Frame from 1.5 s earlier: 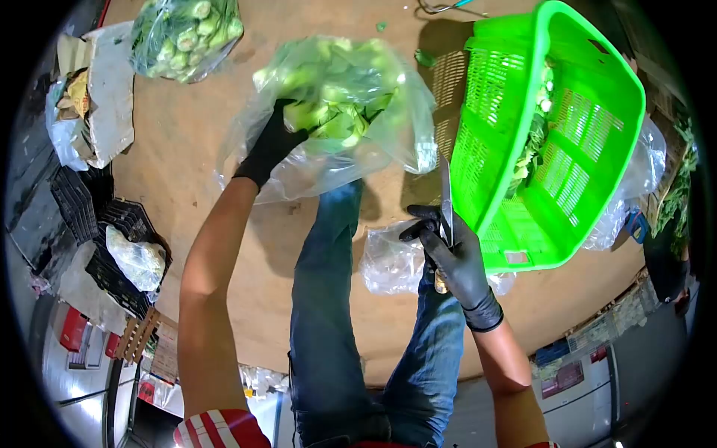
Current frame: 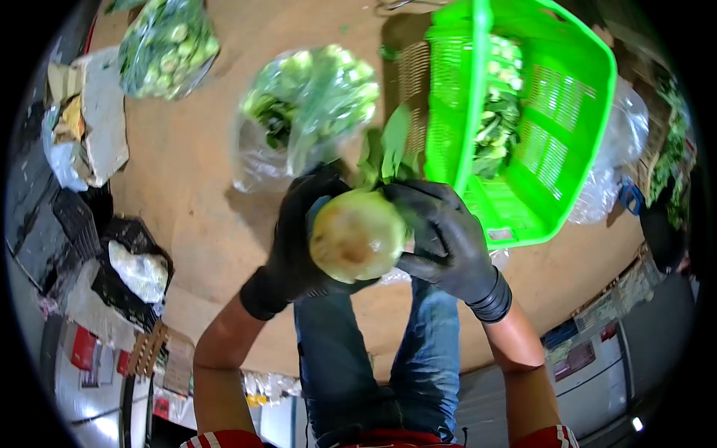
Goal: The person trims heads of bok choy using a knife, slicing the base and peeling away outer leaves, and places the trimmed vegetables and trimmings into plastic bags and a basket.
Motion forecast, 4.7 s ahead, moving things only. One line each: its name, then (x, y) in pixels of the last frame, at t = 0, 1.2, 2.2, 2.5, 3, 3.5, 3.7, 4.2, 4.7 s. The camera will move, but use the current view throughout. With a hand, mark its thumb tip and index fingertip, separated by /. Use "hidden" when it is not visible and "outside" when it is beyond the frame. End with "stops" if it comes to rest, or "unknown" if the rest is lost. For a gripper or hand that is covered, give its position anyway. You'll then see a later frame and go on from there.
knife with wooden handle: (412, 233) (579, 287) (567, 266) (574, 246) (574, 287) (602, 291) (598, 275) (669, 258) hidden
head of bok choy: (358, 224) (570, 283) (542, 280) (540, 287) (550, 317) (558, 306) (554, 314) (524, 313) hidden
left hand: (367, 263)/(338, 183) (554, 302)/(580, 256) (542, 289)/(556, 249) (546, 299)/(553, 262) (559, 279)/(559, 254) (561, 290)/(555, 281) (554, 287)/(553, 285) (525, 315)/(518, 284) (334, 246)/(333, 234)
right hand: (391, 254)/(401, 186) (566, 306)/(589, 271) (551, 293)/(561, 269) (567, 268)/(577, 256) (555, 310)/(570, 272) (591, 301)/(591, 278) (583, 306)/(577, 282) (546, 311)/(553, 267) unknown

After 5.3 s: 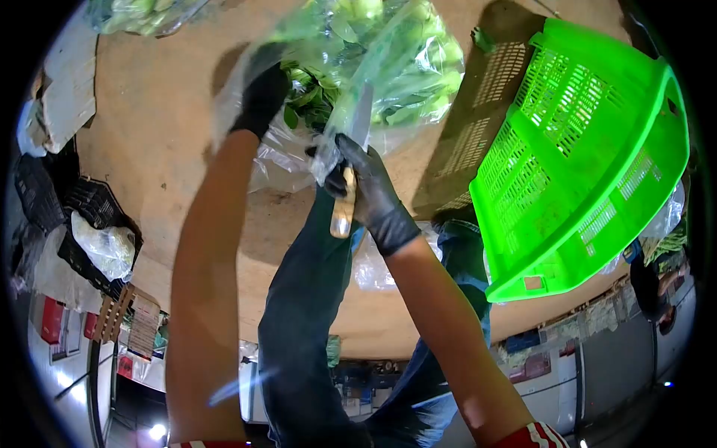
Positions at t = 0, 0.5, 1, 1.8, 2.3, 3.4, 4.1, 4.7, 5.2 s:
knife with wooden handle: (355, 151) (502, 300) (590, 433) (615, 394) (631, 380) (612, 404) (626, 417) (626, 407) hidden
head of bok choy: hidden (305, 211) (551, 410) (573, 385) (575, 369) (575, 364) (578, 377) (586, 379) hidden
left hand: (282, 84)/(278, 84) (276, 237)/(250, 166) (565, 442)/(588, 416) (588, 418)/(613, 391) (611, 402)/(619, 388) (613, 357)/(609, 349) (629, 407)/(632, 382) (625, 421)/(642, 384) outside/(583, 440)
right hand: (342, 138)/(334, 145) (455, 317)/(491, 257) (588, 432)/(598, 428) (598, 410)/(617, 389) (607, 408)/(623, 377) (599, 417)/(609, 397) (610, 431)/(616, 418) (603, 424)/(624, 405) unknown

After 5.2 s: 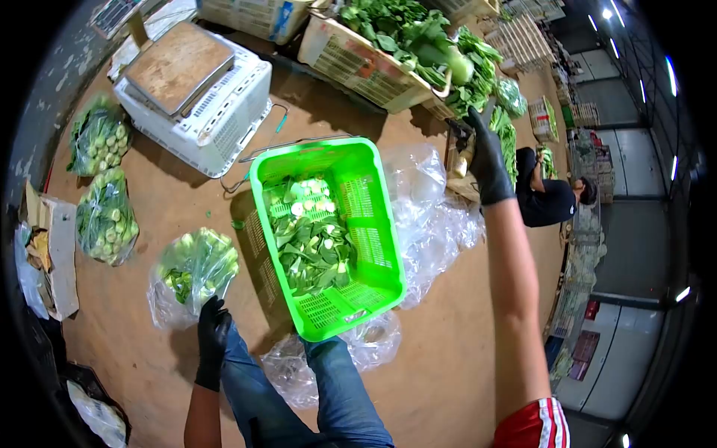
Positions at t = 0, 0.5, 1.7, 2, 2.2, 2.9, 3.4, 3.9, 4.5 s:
knife with wooden handle: (468, 146) (215, 274) (294, 304) (354, 326) (373, 328) (397, 298) (389, 286) (292, 287) (218, 282)
head of bok choy: hidden hidden (272, 312) (340, 316) (362, 320) (381, 311) (375, 312) (400, 239) hidden
left hand: (228, 317)/(217, 297) (178, 309)/(179, 305) (285, 324)/(265, 297) (347, 331)/(336, 306) (368, 334)/(360, 309) (386, 323)/(383, 292) (375, 302)/(370, 290) (316, 276)/(301, 254) (172, 302)/(173, 296)
right hand: (467, 111)/(455, 117) (202, 282)/(211, 272) (284, 321)/(287, 304) (366, 322)/(369, 315) (379, 319)/(382, 315) (387, 321)/(385, 301) (378, 313)/(374, 292) (409, 225)/(399, 215) (208, 293)/(213, 283)

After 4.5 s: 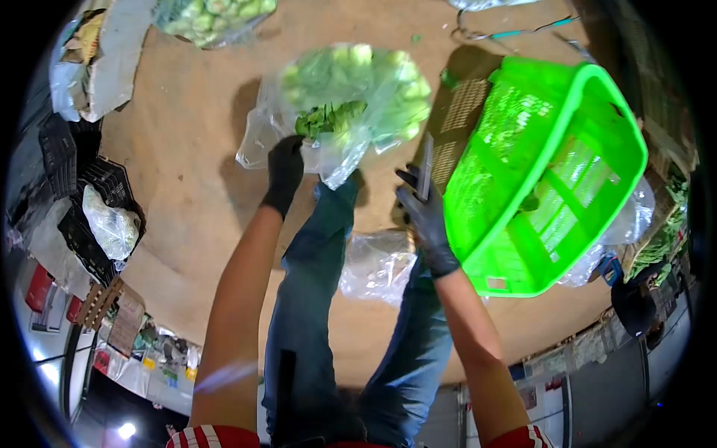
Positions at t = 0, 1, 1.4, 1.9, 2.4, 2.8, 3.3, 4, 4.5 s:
knife with wooden handle: (425, 179) (417, 134) (445, 304) (552, 372) (588, 356) (591, 356) (595, 329) hidden (483, 235)
head of bok choy: hidden (307, 80) (429, 304) (559, 364) (564, 371) (567, 361) (552, 376) hidden hidden
left hand: (295, 146)/(302, 137) (288, 90)/(283, 72) (430, 335)/(415, 253) (554, 376)/(571, 348) (561, 380)/(574, 355) (564, 366)/(582, 344) (572, 371)/(567, 352) (418, 304)/(427, 273) (294, 97)/(301, 91)
right hand: (397, 189)/(408, 168) (396, 143)/(395, 140) (455, 337)/(468, 284) (558, 370)/(567, 368) (576, 369)/(581, 346) (573, 369)/(589, 350) (579, 346)/(592, 329) unknown

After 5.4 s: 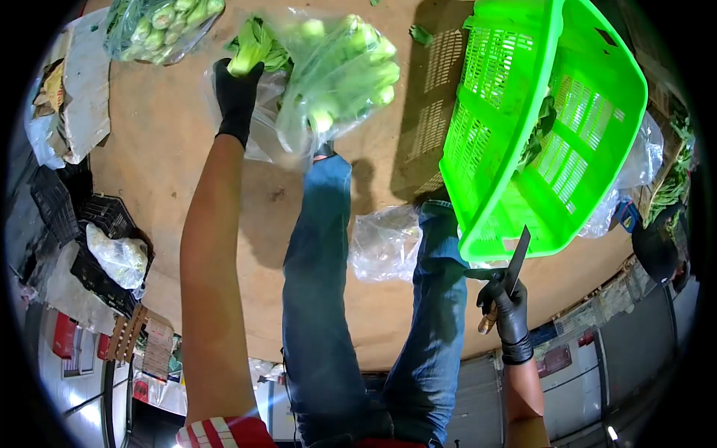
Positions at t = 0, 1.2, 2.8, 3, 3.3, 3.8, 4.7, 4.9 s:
knife with wooden handle: (513, 273) (579, 362) (619, 284) hidden hidden (321, 122) (411, 71) (414, 92)
open clear plastic bag of bok choy: (314, 87) (314, 87) (314, 87) (314, 87) (314, 87) (298, 85) (325, 83) (319, 81)
head of bok choy: (253, 48) (587, 356) (599, 299) (687, 268) hidden hidden hidden hidden
left hand: (259, 64)/(236, 60) (578, 371)/(595, 341) (600, 257)/(595, 222) (455, 225)/(443, 202) (349, 226)/(348, 215) (292, 110)/(294, 110) (315, 41)/(301, 31) (312, 48)/(301, 31)
right hand: (492, 282)/(487, 284) (592, 350)/(594, 347) (614, 296)/(602, 286) unknown

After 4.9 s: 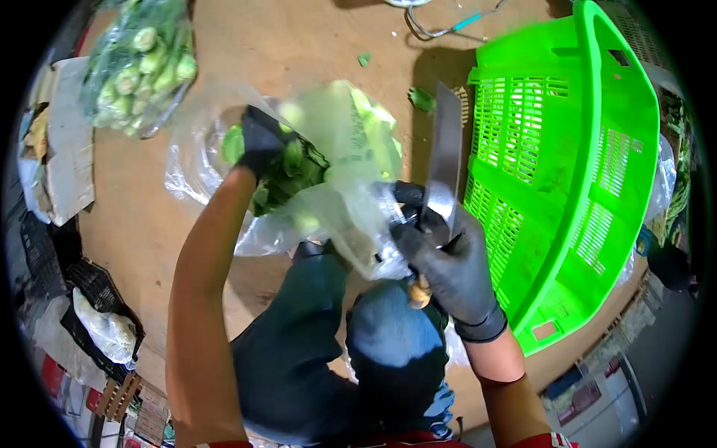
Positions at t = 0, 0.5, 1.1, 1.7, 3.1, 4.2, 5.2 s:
knife with wooden handle: (440, 188) hidden hidden (537, 386) (582, 351) hidden (385, 185)
open clear plastic bag of bok choy: (303, 168) (280, 150) (280, 150) (280, 150) (280, 150) (280, 150) (298, 151)
green plastic basket: (562, 174) (568, 186) (539, 216) (556, 202) stops
head of bok choy: (286, 166) outside (495, 421) (538, 400) (543, 383) (566, 372) hidden
left hand: (293, 125)/(279, 102) outside/(468, 406) (495, 435)/(508, 388) (529, 407)/(554, 386) (555, 393)/(562, 357) (553, 386)/(595, 362) (285, 172)/(286, 158)
right hand: (397, 231)/(394, 194) (547, 302)/(577, 279) (518, 343)/(524, 336) (550, 378)/(557, 375) (565, 377)/(571, 350) (556, 383)/(583, 338) (348, 229)/(351, 200)

